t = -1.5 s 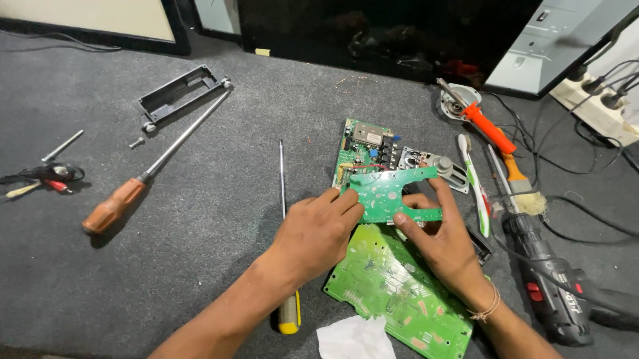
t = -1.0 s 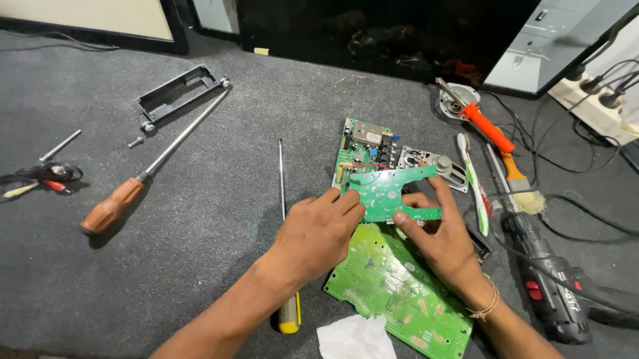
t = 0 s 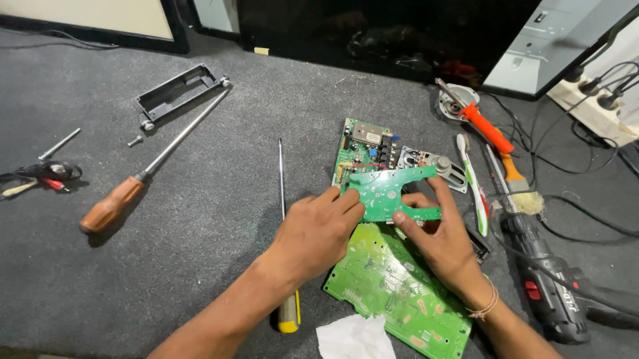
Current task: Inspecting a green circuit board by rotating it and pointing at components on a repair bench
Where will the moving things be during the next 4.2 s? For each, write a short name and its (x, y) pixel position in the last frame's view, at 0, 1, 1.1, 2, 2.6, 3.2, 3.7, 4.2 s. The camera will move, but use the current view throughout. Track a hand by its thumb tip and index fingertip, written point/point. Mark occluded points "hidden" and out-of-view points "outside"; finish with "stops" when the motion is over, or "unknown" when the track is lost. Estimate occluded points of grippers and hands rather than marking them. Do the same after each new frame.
left hand: (342, 220)/(352, 217) (342, 219)/(351, 217) (343, 216)/(352, 214) (342, 220)/(353, 217) (344, 216)/(351, 217) (344, 208)/(342, 199) (343, 213)/(341, 206) (319, 201)/(319, 196)

